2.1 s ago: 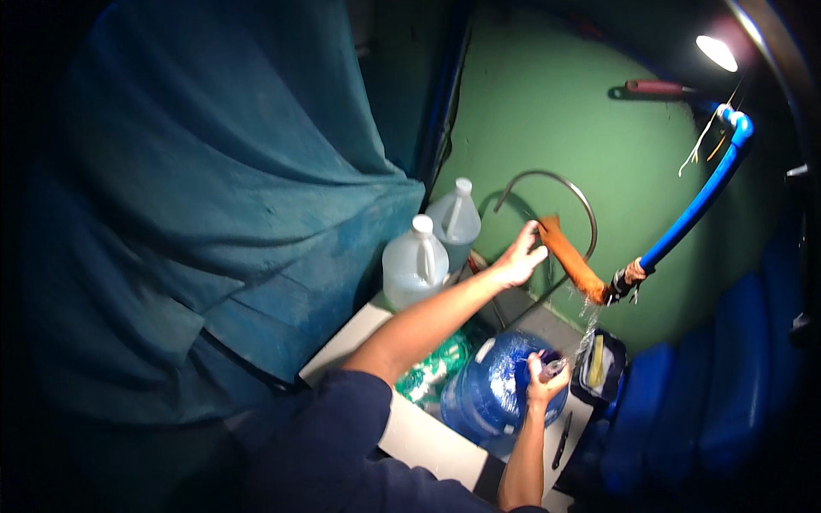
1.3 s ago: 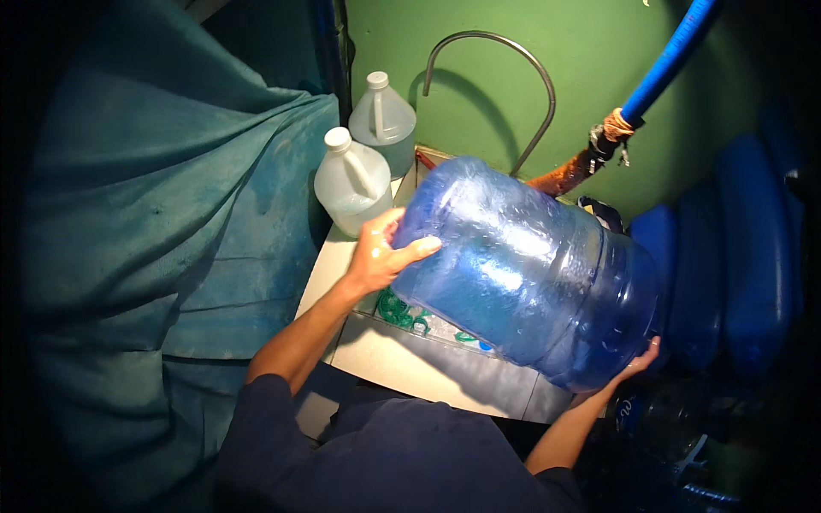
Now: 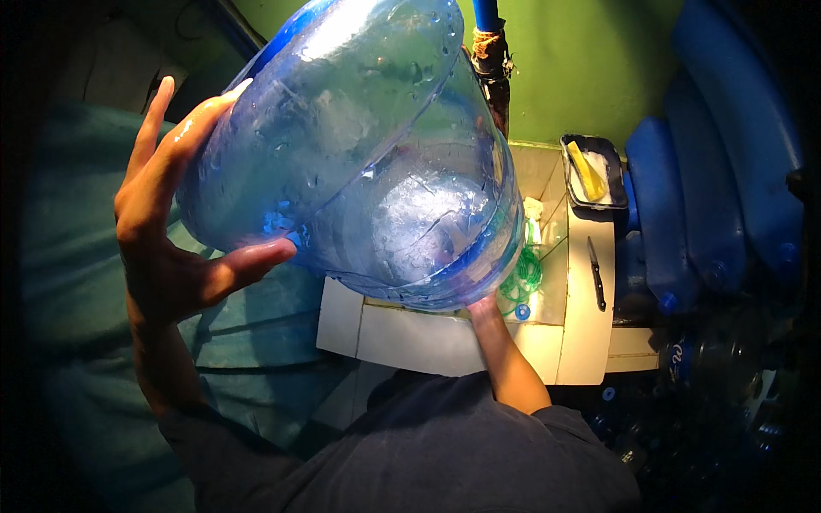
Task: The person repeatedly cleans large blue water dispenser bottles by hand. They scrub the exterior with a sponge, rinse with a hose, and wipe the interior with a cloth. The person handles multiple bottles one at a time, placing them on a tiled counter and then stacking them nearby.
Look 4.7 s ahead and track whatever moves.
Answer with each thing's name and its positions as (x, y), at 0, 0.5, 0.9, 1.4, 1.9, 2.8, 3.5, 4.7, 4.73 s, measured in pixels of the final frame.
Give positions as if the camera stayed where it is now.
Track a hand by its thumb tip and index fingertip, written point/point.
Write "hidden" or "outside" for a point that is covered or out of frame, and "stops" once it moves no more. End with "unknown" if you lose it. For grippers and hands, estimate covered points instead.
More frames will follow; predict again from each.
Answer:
smooth blue water bottle: (359, 160) (359, 164) (372, 157) (389, 207) (490, 247) (481, 250) (485, 212) (481, 257) (485, 259)
orange cloth-sleeved hose: (496, 103) (496, 103) (496, 103) (496, 103) (496, 103) (477, 121) (503, 124) (512, 144) (511, 144)
left hand: (277, 246)/(225, 110) (277, 247)/(233, 112) (312, 254)/(291, 121) (307, 394)/(330, 270) (389, 186)/(382, 172) (458, 113)/(470, 114) (523, 155)/(504, 151) (502, 191)/(495, 185) (502, 192)/(498, 191)
right hand: (498, 243)/(466, 226) (501, 237)/(468, 219) (486, 231)/(454, 216) (488, 224)/(455, 211) (606, 255)/(606, 242) (465, 198)/(479, 186) (483, 161)/(485, 145) (480, 213)/(487, 194) (481, 217)/(491, 198)

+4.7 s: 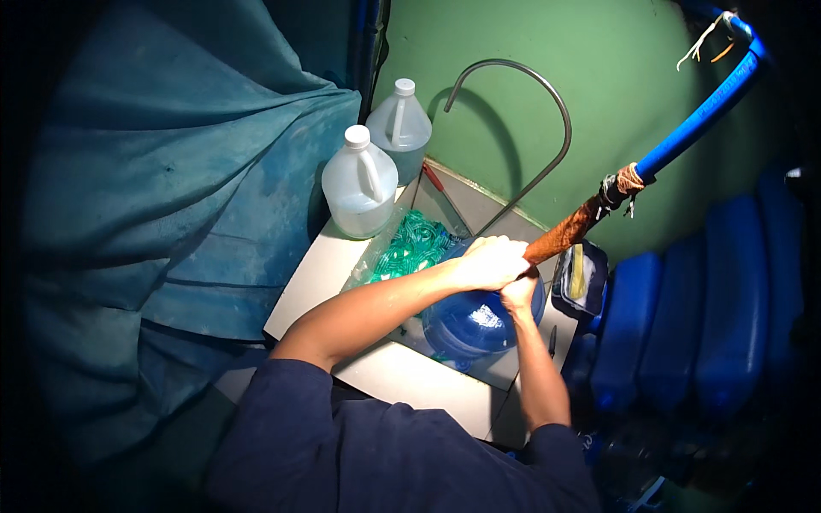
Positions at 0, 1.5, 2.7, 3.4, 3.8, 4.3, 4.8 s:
smooth blue water bottle: (477, 312) (368, 273) (342, 271) (381, 279) (373, 284) (302, 296) (295, 317)
small blue bottle cap: (466, 361) hidden hidden (460, 280) (454, 286) hidden hidden
left hand: (523, 264)/(516, 259) (323, 361)/(282, 260) (296, 381)/(246, 267) (346, 373)/(313, 265) (336, 384)/(295, 281) (358, 405)/(340, 314) (316, 421)/(274, 330)
right hand: (488, 273)/(502, 260) (458, 294)/(437, 289) (439, 356)/(444, 357) (456, 266)/(448, 264) (455, 269)/(439, 277) (363, 285)/(349, 289) (371, 300)/(358, 303)

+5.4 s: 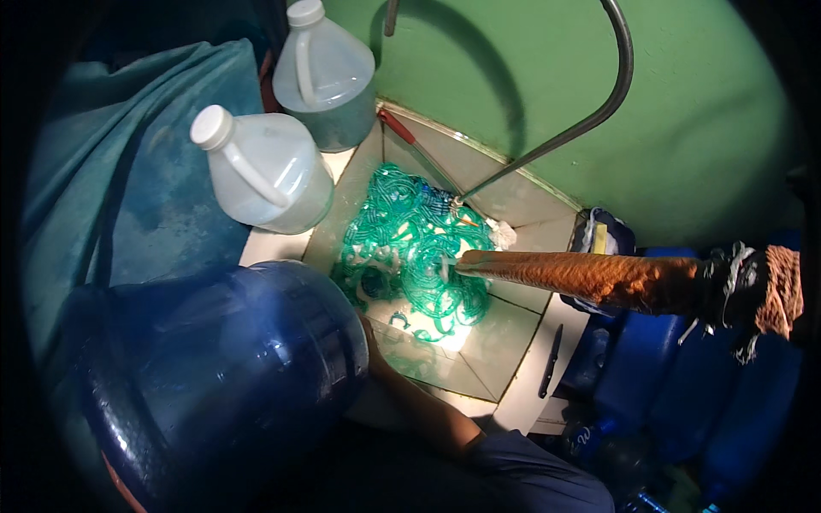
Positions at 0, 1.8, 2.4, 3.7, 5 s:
smooth blue water bottle: (218, 385) (271, 375) (385, 371) outside hidden
right hand: (342, 321)/(341, 309) (420, 298)/(394, 302) (495, 311)/(474, 303) outside (671, 486)/(678, 469)

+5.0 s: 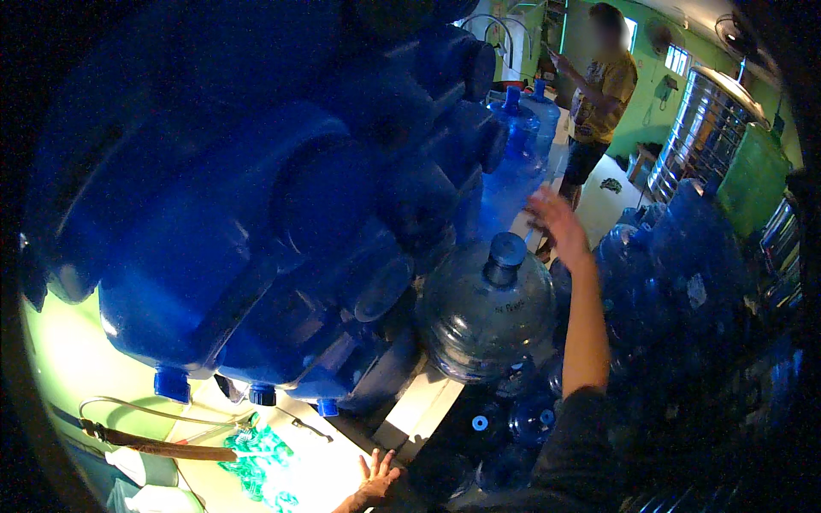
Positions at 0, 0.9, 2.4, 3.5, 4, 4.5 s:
clear labeled water bottle: (485, 310) (530, 239) hidden hidden hidden hidden
textured blue water bottle: (446, 477) (446, 477) (441, 466) outside outside (221, 495)
black-handled knife: (308, 428) (308, 428) (308, 428) (308, 428) (308, 428) (264, 462)
right hand: (560, 206)/(540, 192) (544, 186)/(571, 180) (437, 487)/(448, 482) unknown

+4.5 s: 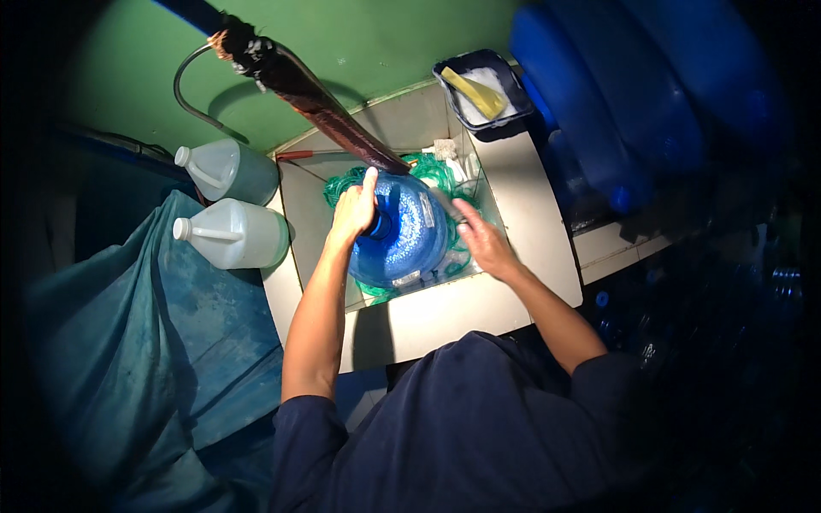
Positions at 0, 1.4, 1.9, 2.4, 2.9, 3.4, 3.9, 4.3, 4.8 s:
textured blue water bottle: (395, 233) (393, 227) (392, 224) (375, 232) (375, 231) (377, 235) (375, 236) (380, 231) (373, 240)
black-handled knife: (452, 210) (416, 237) (499, 192) (514, 199) stops
thin plastic seal strip: hidden hidden hidden hidden hidden (402, 217) (400, 225) (393, 227) (384, 236)
left hand: (373, 170)/(373, 209) (371, 180)/(364, 208) (371, 185)/(363, 205) (368, 193)/(371, 202) (353, 185)/(361, 194) (346, 196)/(359, 197) (353, 200)/(361, 210) (345, 212)/(362, 217) (370, 236)/(374, 235)
right hand: (464, 228)/(460, 205) (427, 246)/(408, 231) (513, 209)/(497, 192) (383, 218)/(379, 205) (390, 216)/(390, 211) (402, 217)/(402, 219) (399, 210)/(403, 216) (398, 210)/(404, 217) (391, 215)/(395, 220)

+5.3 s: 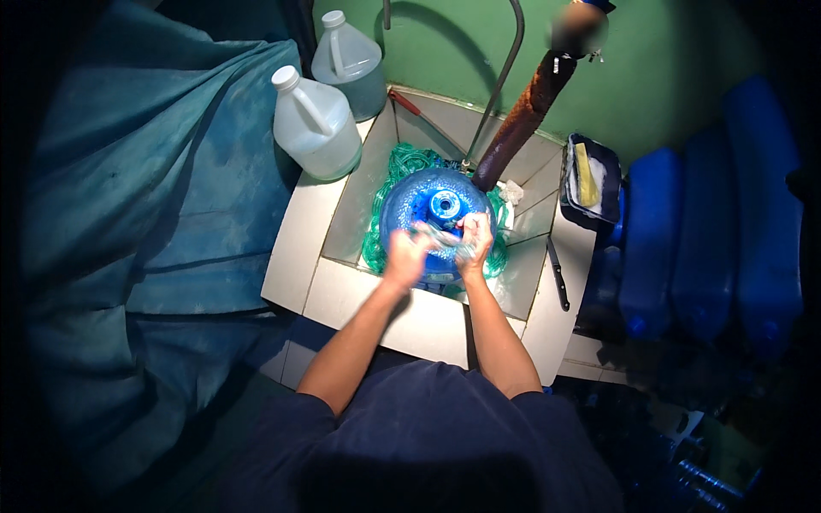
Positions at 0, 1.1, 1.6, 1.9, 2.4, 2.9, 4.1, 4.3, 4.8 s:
textured blue water bottle: (436, 224) (456, 227) (456, 224) (456, 222) (464, 235) (446, 220) (432, 222) (433, 215) (428, 208)
yellow sponge: (586, 176) (576, 176) (575, 180) (605, 193) (493, 212) (589, 184) (506, 245) hidden hidden
left hand: (435, 235)/(443, 234) (476, 233)/(463, 200) (472, 226)/(455, 196) (471, 224)/(457, 190) (492, 242)/(495, 214) (481, 224)/(465, 199) (472, 253)/(467, 222) (464, 259)/(459, 228) (474, 223)/(455, 193)
right hand: (467, 214)/(463, 221) (567, 195)/(576, 173) (565, 201)/(576, 174) (596, 169)/(588, 166) (491, 208)/(500, 205) (582, 195)/(589, 180) (494, 236)/(490, 229) (496, 246)/(488, 244) (479, 239)/(466, 239)

